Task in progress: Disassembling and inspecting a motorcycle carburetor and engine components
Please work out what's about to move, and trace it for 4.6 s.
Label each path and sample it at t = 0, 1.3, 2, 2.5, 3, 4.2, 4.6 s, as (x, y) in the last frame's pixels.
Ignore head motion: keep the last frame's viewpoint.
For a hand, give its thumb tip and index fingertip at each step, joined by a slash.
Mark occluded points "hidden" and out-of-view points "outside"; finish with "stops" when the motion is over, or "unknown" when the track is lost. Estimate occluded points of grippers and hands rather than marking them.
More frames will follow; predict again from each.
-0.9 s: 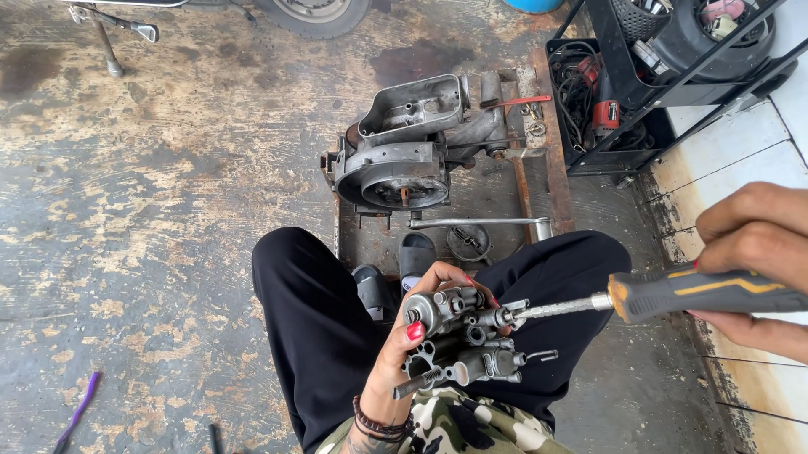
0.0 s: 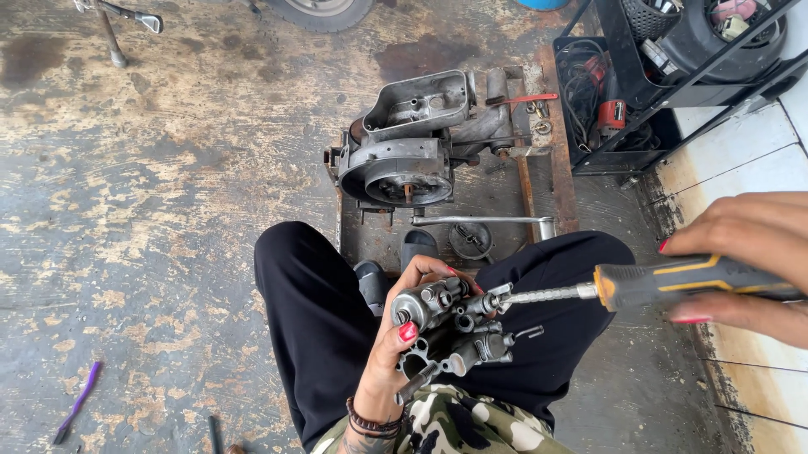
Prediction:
grey metal carburetor: (448, 328) (430, 323) (426, 325) (423, 322) (423, 324) (413, 319) (416, 324)
grey and yellow screwdriver: (656, 284) (640, 268) (636, 256) (632, 252) (636, 248) (628, 254) (628, 255)
left hand: (419, 327)/(452, 280) (402, 330)/(430, 274) (398, 339)/(425, 276) (398, 340)/(422, 275) (400, 344)/(423, 277) (396, 352)/(407, 278) (400, 355)/(412, 280)
right hand: (677, 323)/(659, 255) (683, 307)/(674, 223) (692, 258)/(671, 206) (693, 253)/(674, 205) (697, 244)/(670, 199) (686, 279)/(678, 200) (705, 232)/(670, 194)

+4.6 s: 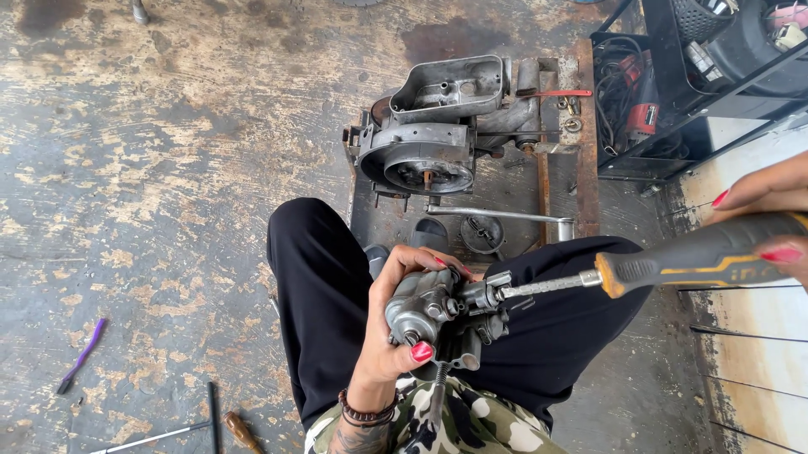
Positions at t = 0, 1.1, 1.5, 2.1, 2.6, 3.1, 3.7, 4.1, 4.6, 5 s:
grey metal carburetor: (442, 317) (434, 314) (421, 318) (408, 321) (418, 321) (421, 314) (421, 312) (427, 315) (424, 306) (427, 321)
grey and yellow screwdriver: (659, 266) (647, 271) (643, 268) (639, 275) (642, 277) (632, 280) (624, 281) (621, 284) (622, 286) (597, 284)
left hand: (426, 348)/(439, 270) (413, 347)/(430, 269) (400, 351)/(418, 271) (384, 357)/(405, 273) (415, 366)/(423, 278) (420, 363)/(420, 273) (421, 358)/(421, 272) (426, 362)/(426, 276) (416, 347)/(433, 263) (398, 357)/(437, 273)
right hand: (749, 250)/(714, 207) (709, 233)/(723, 250) (717, 281)/(696, 202) (690, 313)/(693, 205) (681, 315)/(685, 232) (652, 316)/(665, 242) (637, 317)/(653, 255) (651, 264)/(627, 265) (646, 320)/(637, 254) (629, 245)/(589, 250)

